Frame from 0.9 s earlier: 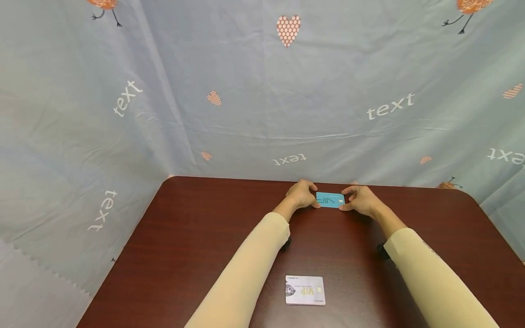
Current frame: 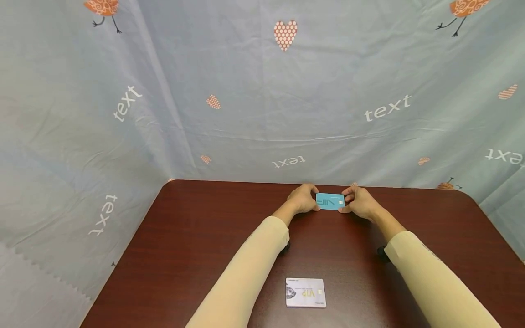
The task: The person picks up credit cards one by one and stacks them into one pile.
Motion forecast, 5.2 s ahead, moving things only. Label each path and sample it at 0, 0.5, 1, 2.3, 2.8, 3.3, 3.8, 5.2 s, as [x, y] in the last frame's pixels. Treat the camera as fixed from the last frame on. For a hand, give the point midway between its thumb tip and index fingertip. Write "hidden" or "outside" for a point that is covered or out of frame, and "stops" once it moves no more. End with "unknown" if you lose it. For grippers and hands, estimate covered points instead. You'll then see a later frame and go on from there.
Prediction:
light blue VIP card: [330, 201] [329, 203] [328, 205] [319, 214] [317, 220] [314, 228] [312, 235] [307, 260]
left hand: [307, 199] [305, 199] [304, 199] [295, 208] [292, 214] [290, 222] [286, 228] [279, 254]
right hand: [328, 201] [328, 199] [327, 200] [319, 211] [318, 217] [316, 223] [313, 230] [307, 253]

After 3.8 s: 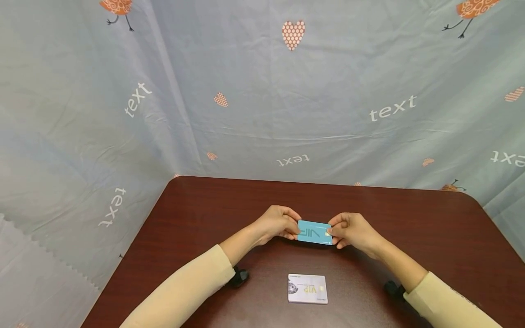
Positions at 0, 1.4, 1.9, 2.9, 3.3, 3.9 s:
light blue VIP card: [315, 232] [309, 257] [309, 267] [309, 284] [308, 287] [308, 289]
left hand: [290, 226] [283, 251] [282, 260] [282, 276] [281, 278] [279, 280]
right hand: [316, 228] [310, 251] [309, 260] [309, 277] stops

